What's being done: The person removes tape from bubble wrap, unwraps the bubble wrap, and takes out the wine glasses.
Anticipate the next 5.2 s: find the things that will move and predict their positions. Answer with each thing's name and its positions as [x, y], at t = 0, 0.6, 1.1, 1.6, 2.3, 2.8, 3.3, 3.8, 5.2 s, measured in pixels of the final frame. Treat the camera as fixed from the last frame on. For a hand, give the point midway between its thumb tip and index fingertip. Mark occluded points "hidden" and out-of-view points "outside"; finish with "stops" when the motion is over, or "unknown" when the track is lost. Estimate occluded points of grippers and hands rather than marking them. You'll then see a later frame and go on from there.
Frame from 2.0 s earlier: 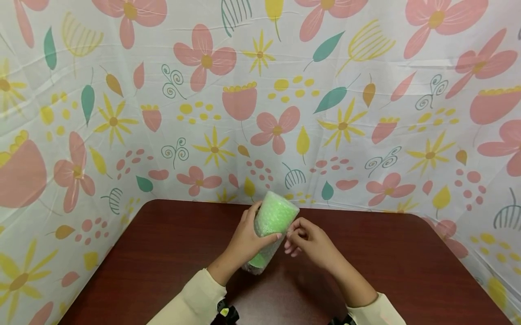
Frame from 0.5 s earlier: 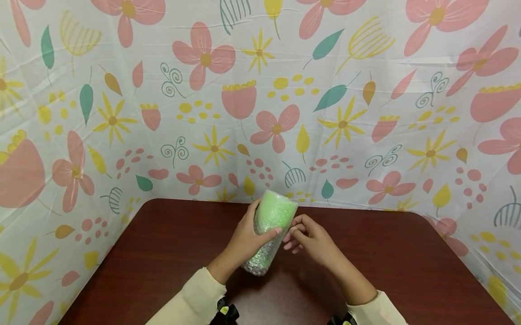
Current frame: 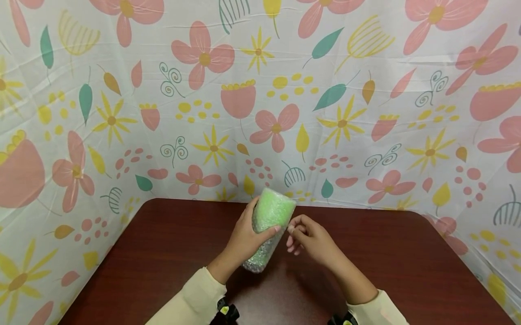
right hand: [297, 228] [296, 231] [295, 230] [295, 232] [294, 234] [294, 234] [293, 236] [290, 235] [287, 236]

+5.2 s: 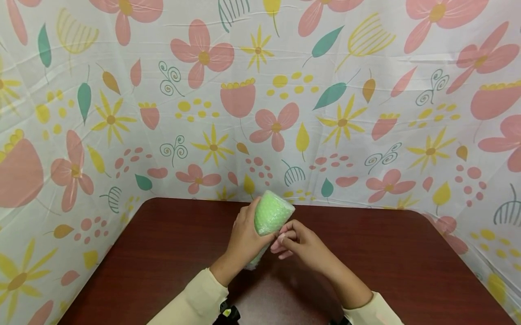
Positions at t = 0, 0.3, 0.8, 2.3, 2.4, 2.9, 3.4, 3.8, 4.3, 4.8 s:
clear bubble wrap sheet: [265, 230] [264, 230] [264, 229] [263, 227] [263, 227] [263, 227] [262, 225] [261, 225] [257, 221] [257, 222]

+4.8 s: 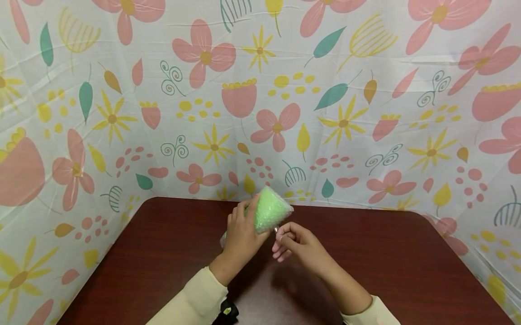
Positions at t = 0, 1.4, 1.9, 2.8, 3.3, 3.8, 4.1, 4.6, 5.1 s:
green plastic wine glass: [260, 219] [263, 225] [265, 229] [278, 249] [279, 260] [275, 261] [273, 261] [266, 261] [266, 261]
clear bubble wrap sheet: [258, 222] [262, 228] [264, 232] [276, 250] [278, 261] [272, 263] [269, 263] [262, 264] [262, 263]
left hand: [274, 212] [273, 210] [273, 210] [283, 228] [276, 237] [263, 236] [257, 239] [257, 245] [260, 257]
right hand: [286, 237] [286, 233] [286, 231] [291, 229] [279, 239] [265, 245] [259, 250] [252, 246] [259, 251]

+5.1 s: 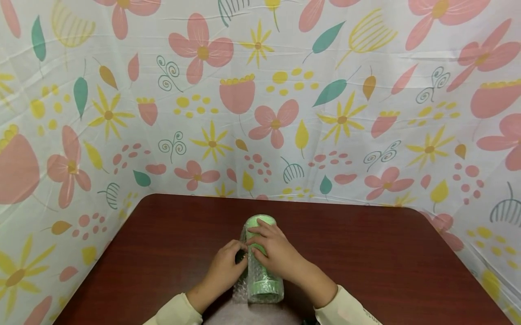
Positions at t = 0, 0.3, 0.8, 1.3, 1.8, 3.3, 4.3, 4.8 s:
green plastic wine glass: [264, 257] [267, 253] [267, 247] [266, 247] [267, 247] [269, 246] [274, 246] [275, 246]
clear bubble wrap sheet: [260, 260] [263, 256] [264, 249] stops
left hand: [258, 253] [260, 250] [261, 244] stops
right hand: [257, 248] [259, 244] [260, 237] [259, 237] [258, 237] [261, 235] [266, 234] [269, 233]

